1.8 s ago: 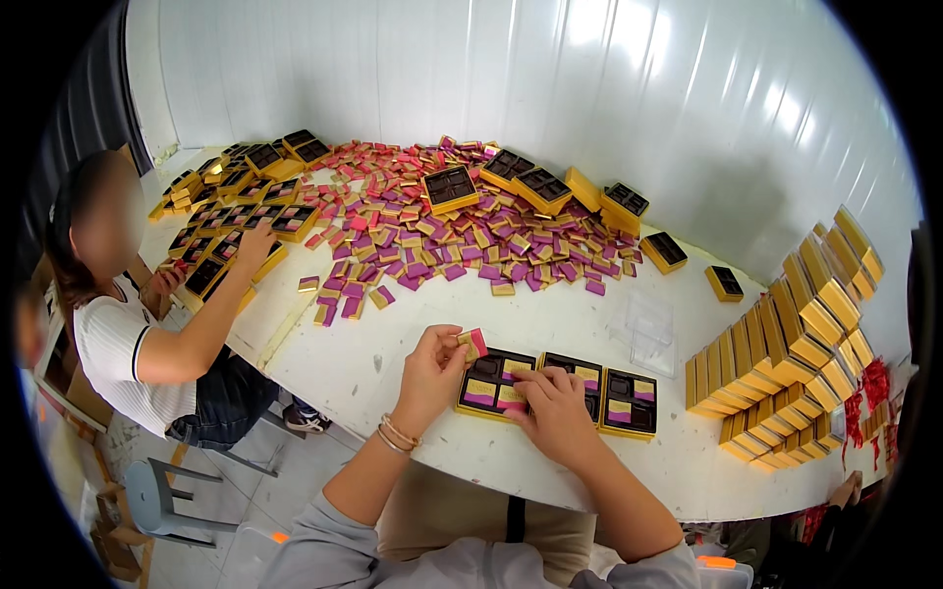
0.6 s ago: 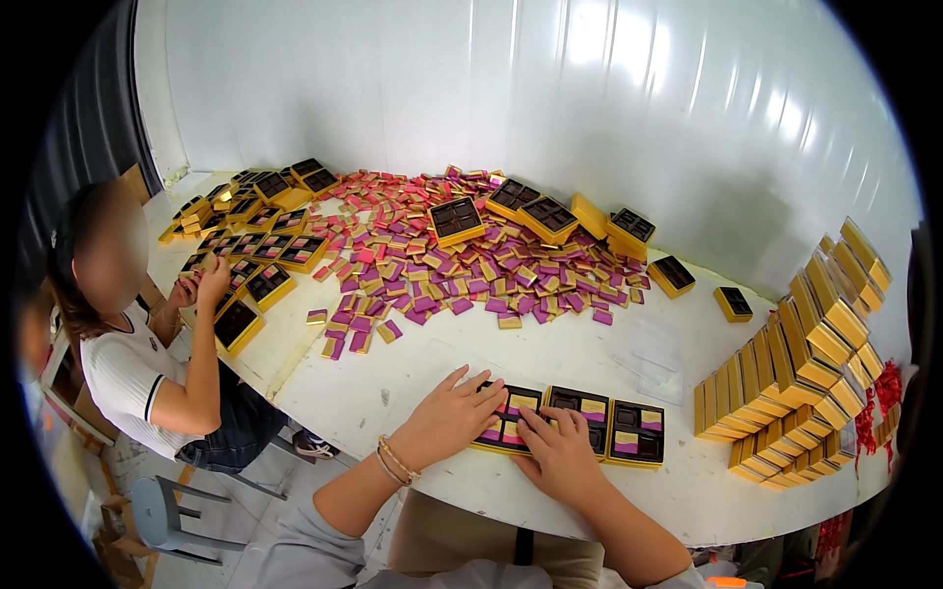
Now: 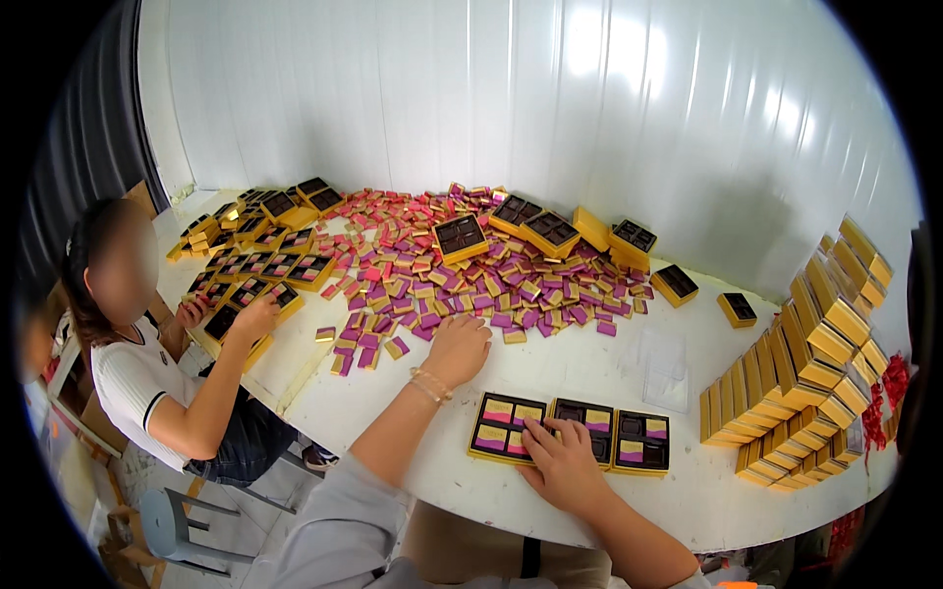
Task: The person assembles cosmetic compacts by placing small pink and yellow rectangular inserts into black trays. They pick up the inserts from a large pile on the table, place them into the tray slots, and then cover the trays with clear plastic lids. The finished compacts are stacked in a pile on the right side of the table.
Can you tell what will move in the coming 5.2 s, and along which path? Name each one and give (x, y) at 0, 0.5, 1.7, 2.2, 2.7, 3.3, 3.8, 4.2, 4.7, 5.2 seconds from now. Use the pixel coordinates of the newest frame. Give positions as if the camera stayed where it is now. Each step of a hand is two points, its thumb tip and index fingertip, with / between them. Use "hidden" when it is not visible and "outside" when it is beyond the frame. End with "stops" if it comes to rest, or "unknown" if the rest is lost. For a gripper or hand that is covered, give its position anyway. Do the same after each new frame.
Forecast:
pink and yellow insert: hidden hidden (503, 359) (551, 392) (558, 407) (558, 415) (554, 404) (565, 409) stops
pink and yellow insert: hidden hidden hidden (610, 408) (596, 450) (591, 446) stops
left hand: (488, 347)/(488, 332) (486, 334)/(484, 325) (508, 365)/(511, 343) (551, 410)/(560, 383) (558, 423)/(571, 393) (561, 432)/(575, 405) (559, 416)/(573, 396) (564, 407)/(558, 398) (560, 424)/(567, 409) (467, 334)/(456, 307)
right hand: (523, 467)/(528, 435) (526, 470)/(527, 440) (489, 300)/(490, 293) (612, 413)/(617, 404) (599, 450)/(601, 443) (596, 460)/(595, 449) (586, 447)/(586, 418) (585, 447)/(586, 422) (589, 449)/(590, 428) (666, 393)/(670, 384)

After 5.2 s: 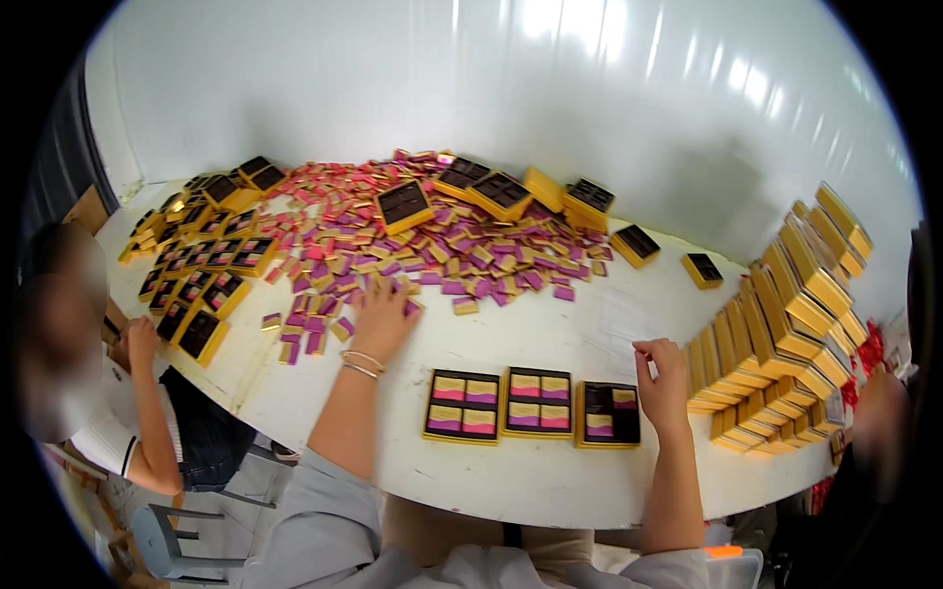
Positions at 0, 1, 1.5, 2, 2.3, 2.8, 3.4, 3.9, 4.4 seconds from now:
pink and yellow insert: hidden hidden hidden (444, 280) (606, 383) (605, 394) (591, 400) (597, 409) (604, 419)
pink and yellow insert: hidden hidden hidden (451, 293) (606, 377) (580, 371) (590, 371) (612, 392) (626, 419)
left hand: (416, 309)/(402, 280) (338, 257)/(316, 247) (334, 247)/(317, 235) (444, 282)/(443, 260) (606, 401)/(613, 365) (575, 379)/(576, 360) (582, 372)/(577, 355) (596, 394)/(593, 381) (594, 401)/(593, 379)
right hand: (632, 362)/(635, 351) (621, 364)/(625, 352) (621, 367)/(624, 353) (605, 370)/(607, 356) (610, 391)/(607, 378) (610, 391)/(613, 382) (594, 408)/(594, 397) (609, 407)/(619, 374) (628, 426)/(631, 402)

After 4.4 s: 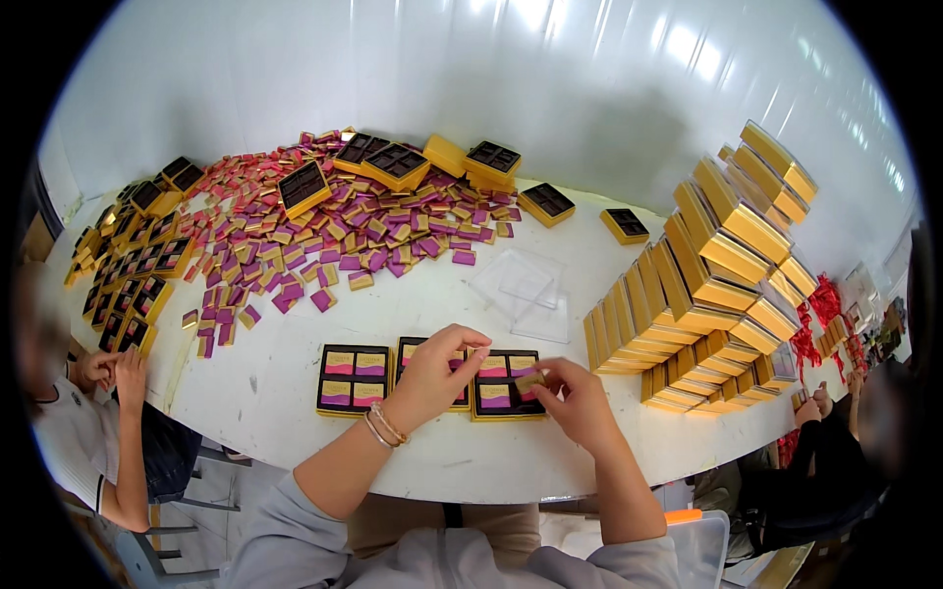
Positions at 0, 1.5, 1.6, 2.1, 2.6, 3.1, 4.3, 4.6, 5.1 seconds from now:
pink and yellow insert: (529, 384) (533, 423) (533, 423) (533, 423) (533, 423) (533, 423) hidden hidden hidden
clear plastic lid: (516, 283) (518, 296) (520, 371) (515, 407) (507, 405) stops
clear plastic lid: (528, 280) (528, 280) (528, 280) (528, 280) (528, 280) (490, 263) (425, 367) stops
left hand: (488, 367)/(486, 343) (513, 454)/(522, 409) (489, 461)/(493, 423) (474, 466)/(477, 425) (470, 463)/(474, 423) (465, 461)/(468, 428) (447, 440)/(436, 400) (441, 436)/(431, 397) (437, 440)/(427, 421)
right hand: (533, 391)/(533, 366) (516, 342)/(528, 272) (540, 409)/(534, 334) (537, 449)/(518, 382) (510, 326)/(518, 288) (526, 269)/(522, 251) (439, 340)/(427, 326) (436, 356)/(425, 327) (441, 420)/(409, 352)

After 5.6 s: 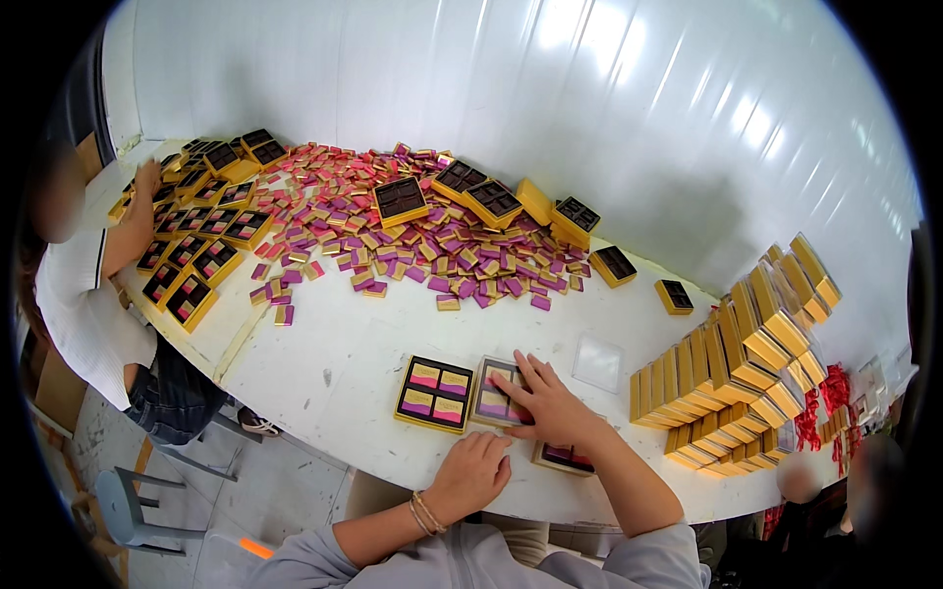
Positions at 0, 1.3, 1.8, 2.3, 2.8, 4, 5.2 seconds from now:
yellow box with black tray: (435, 395) (434, 393) (430, 395) (435, 398) (446, 399) (453, 419) (605, 465)
yellow box with black tray: (504, 395) (538, 341) stops
pink and yellow insert: (424, 375) (425, 374) (426, 374) (427, 382) (439, 380) (438, 401) (559, 434)
pink and yellow insert: (498, 378) hidden (528, 326) stops
pink and yellow insert: (519, 412) hidden (554, 351) stops
clear plastic lid: (504, 393) (540, 338) stops
clear plastic lid: (597, 362) (493, 372) (433, 391) (434, 395) (447, 397) (453, 417) (611, 462)
left hand: (506, 461)/(506, 446) (434, 434)/(402, 379) (429, 426)/(400, 377) (433, 431)/(403, 380) (430, 432)/(413, 383) (438, 455)/(422, 389) (500, 498)/(494, 409)
right hand: (508, 433)/(494, 376) (505, 346)/(491, 333) (431, 355)/(432, 356) (425, 360)/(430, 361) (449, 371)/(450, 360) (464, 459)/(459, 426) (599, 499)/(614, 477)

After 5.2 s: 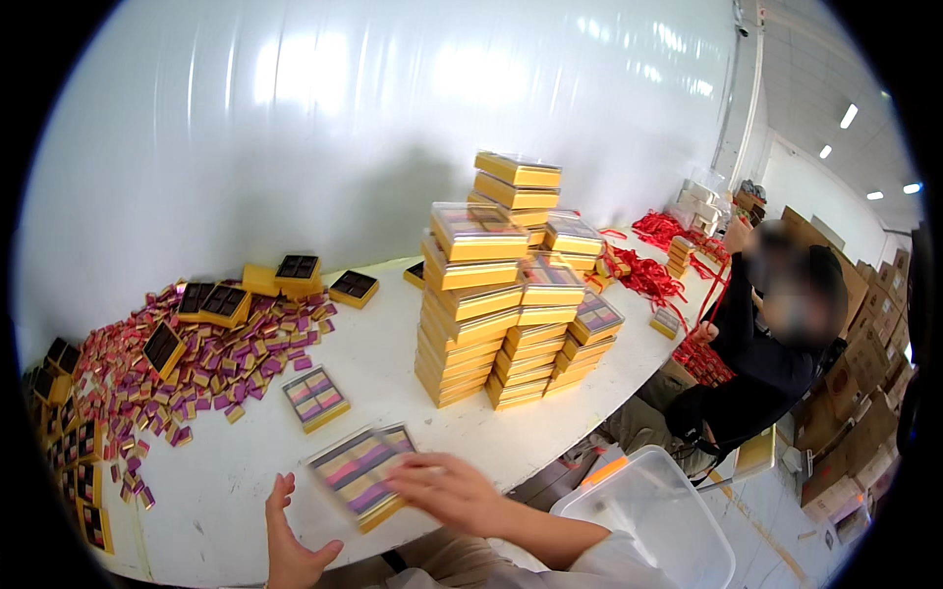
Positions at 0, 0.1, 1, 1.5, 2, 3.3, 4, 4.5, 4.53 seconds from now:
yellow box with black tray: (358, 479) (451, 430) (614, 304) (615, 299) hidden hidden hidden hidden hidden
yellow box with black tray: (315, 399) (315, 399) (315, 399) (315, 399) (315, 399) (387, 432) (419, 433) (650, 320) (651, 311)
yellow box with black tray: (392, 451) (392, 451) (391, 460) (447, 458) (588, 339) (598, 305) stops
pink and yellow insert: (336, 470) (428, 414) hidden hidden hidden hidden hidden hidden hidden
pink and yellow insert: (298, 393) (298, 393) (298, 393) (298, 393) (298, 393) (371, 425) (404, 425) hidden hidden
pink and yellow insert: (329, 399) (329, 399) (329, 399) (329, 399) hidden (403, 439) hidden hidden hidden
clear plastic lid: (392, 448) (392, 448) (392, 457) (447, 455) (588, 333) (598, 299) stops
clear plastic lid: (314, 396) (314, 396) (314, 396) (314, 396) (314, 396) (386, 431) (419, 430) (655, 319) (656, 310)
clear plastic lid: (357, 474) (450, 424) (615, 297) (615, 292) hidden hidden hidden hidden hidden
left hand: (347, 542)/(288, 479) (360, 541)/(308, 479) (405, 496)/(379, 438) (470, 510)/(441, 428) (403, 455)/(368, 387) (360, 452)/(339, 414) (380, 468)/(382, 439) (371, 461)/(370, 443) (372, 461)/(371, 442)
right hand: (419, 497)/(399, 477) (497, 461)/(491, 440) (622, 328)/(630, 306) (499, 500)/(474, 471) (602, 381)/(618, 343) (385, 480)/(395, 416) (405, 463)/(419, 425) (622, 347)/(660, 311) (621, 337)/(656, 303)

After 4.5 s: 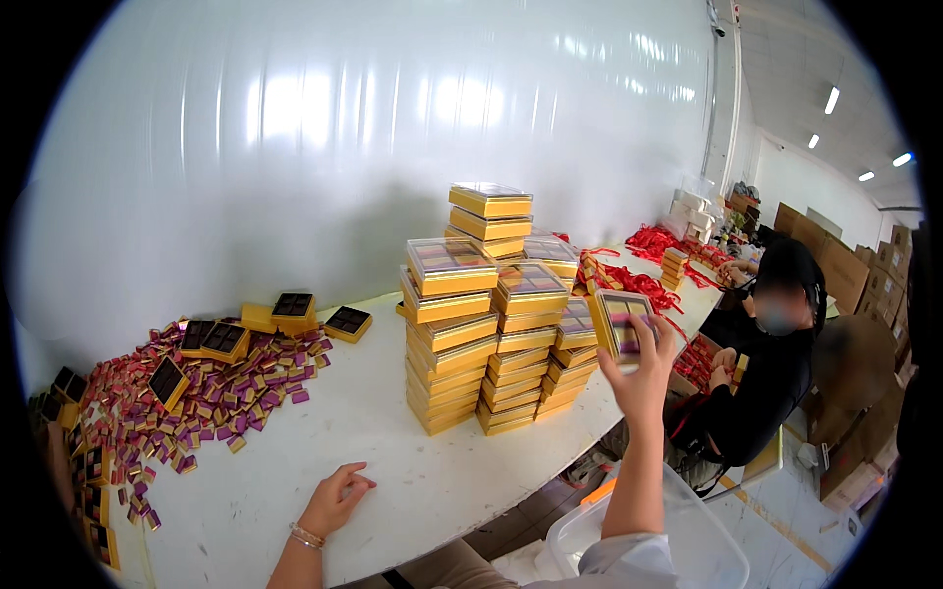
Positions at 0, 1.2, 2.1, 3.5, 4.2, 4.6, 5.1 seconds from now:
yellow box with black tray: (348, 324) (338, 322) (339, 353) (291, 515) (289, 506) (308, 502) (303, 503)
yellow box with black tray: (404, 309) (404, 309) (364, 334) (250, 466) stops
purple and yellow insert: hidden hidden hidden (321, 394) (313, 451) (304, 477) (300, 486)
left hand: (366, 486)/(365, 469) (325, 488)/(316, 465) (324, 488)/(317, 467) (292, 487)/(291, 474) (268, 487)/(268, 480) (288, 499)/(279, 496) (284, 491)/(275, 487)
right hand: (595, 357)/(628, 320) (343, 334)/(363, 317) (356, 343)/(368, 339) (321, 406)/(317, 394) (312, 450)/(309, 439) (307, 473)/(300, 463) (306, 490)/(298, 485)

